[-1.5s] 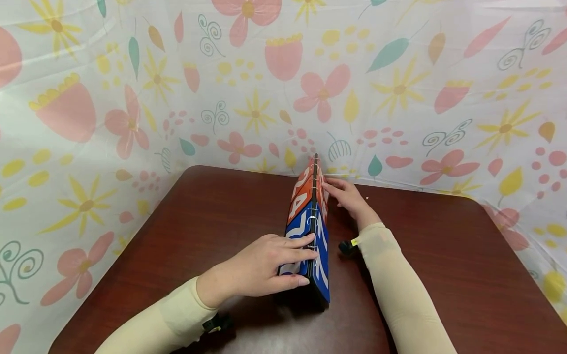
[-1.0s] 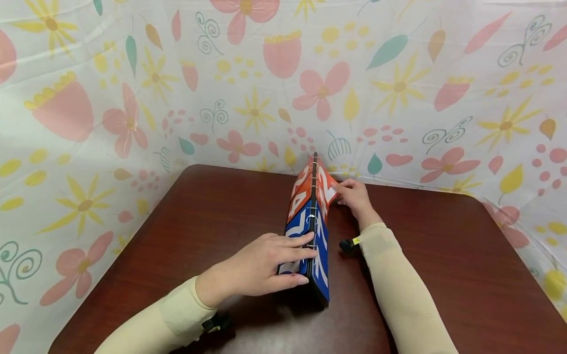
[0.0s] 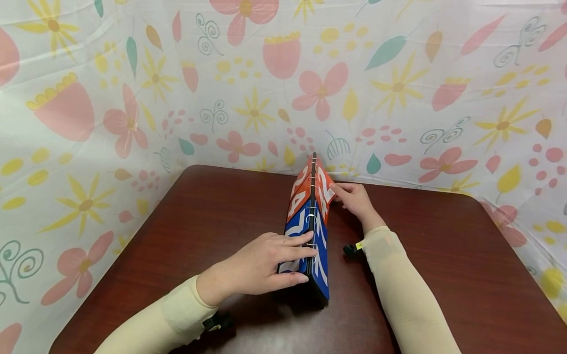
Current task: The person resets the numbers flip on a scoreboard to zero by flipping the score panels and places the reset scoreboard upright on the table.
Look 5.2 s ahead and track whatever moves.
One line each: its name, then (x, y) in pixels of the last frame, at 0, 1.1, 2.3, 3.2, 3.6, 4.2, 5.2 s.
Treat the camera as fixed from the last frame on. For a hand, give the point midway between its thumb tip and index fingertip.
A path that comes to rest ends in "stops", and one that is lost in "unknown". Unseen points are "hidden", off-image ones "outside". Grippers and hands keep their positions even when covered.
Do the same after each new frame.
orange number card (2/1): (325, 184) (340, 155) (311, 141) (287, 163) (295, 179) (300, 181) (301, 179)
right hand: (340, 185) (359, 153) (318, 149) (313, 163) (314, 172) (308, 172) (334, 181)

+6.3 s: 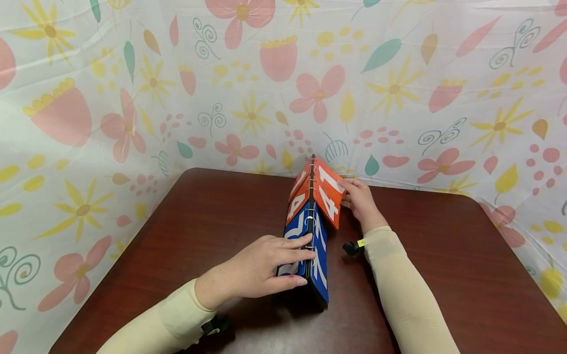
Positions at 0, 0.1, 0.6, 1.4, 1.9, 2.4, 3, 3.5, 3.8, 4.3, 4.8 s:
orange number card (1/0): (330, 178) (332, 177) (335, 175) (337, 152) (320, 142) (294, 144) (284, 164) (288, 170) (298, 182) stops
right hand: (347, 181) (350, 180) (358, 171) (342, 158) (323, 157) (311, 157) (310, 166) (311, 168) (311, 174) (311, 174) (323, 158)

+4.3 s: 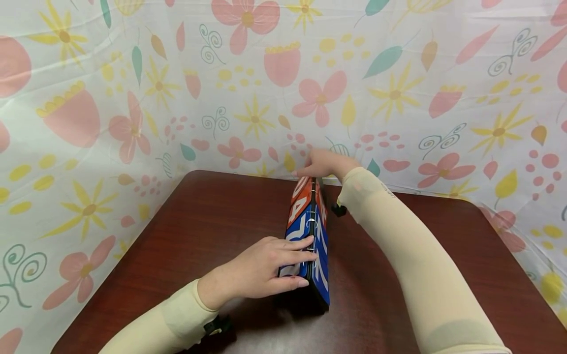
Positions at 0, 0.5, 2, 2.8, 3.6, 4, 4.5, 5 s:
orange number card (4/3): (322, 205) (322, 205) (328, 210) (327, 209) (340, 197) (344, 183) (330, 168) (305, 167)
right hand: (313, 176) (325, 161) (342, 210) (342, 208) (359, 187) (369, 171) (332, 180) (319, 185)

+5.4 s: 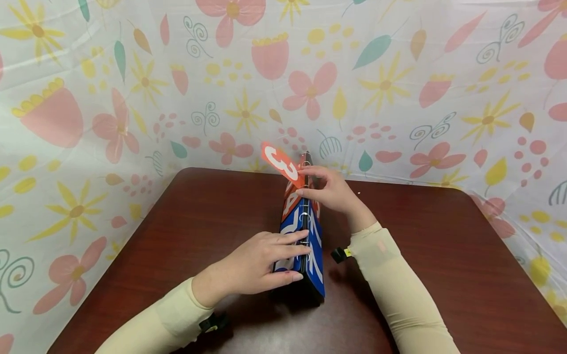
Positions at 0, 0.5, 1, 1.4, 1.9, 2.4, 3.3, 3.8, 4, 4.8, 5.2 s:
orange number card (4/3): (282, 164) (280, 194) (290, 202) stops
orange number card (3/2): (316, 203) (316, 203) (316, 203) (316, 203) (315, 200) (316, 201) (325, 197) (334, 192) (337, 188) (331, 171) (331, 165)
right hand: (307, 182) (304, 189) (302, 191) (327, 181) (326, 201) (326, 203) (342, 193) (355, 182) (363, 177) (349, 164) (324, 178)

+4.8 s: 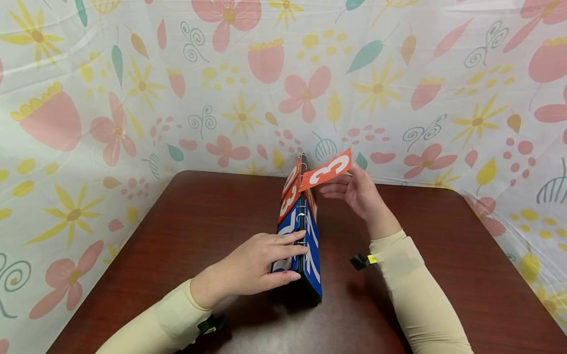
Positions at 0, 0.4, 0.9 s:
orange number card (3/2): (326, 171) (327, 166) (308, 158)
right hand: (344, 165) (320, 179) (308, 179)

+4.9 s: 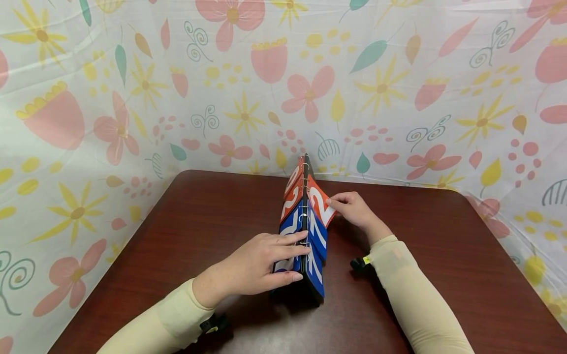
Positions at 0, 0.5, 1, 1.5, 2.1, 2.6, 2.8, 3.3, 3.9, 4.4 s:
orange number card (2/1): (321, 204) (321, 202) (333, 188) (331, 173) (314, 159) (282, 199) (286, 201) (286, 201) stops
right hand: (334, 203) (336, 203) (356, 180) (349, 169) (313, 180) (305, 186) (305, 188) (304, 188) (320, 186) (326, 201)

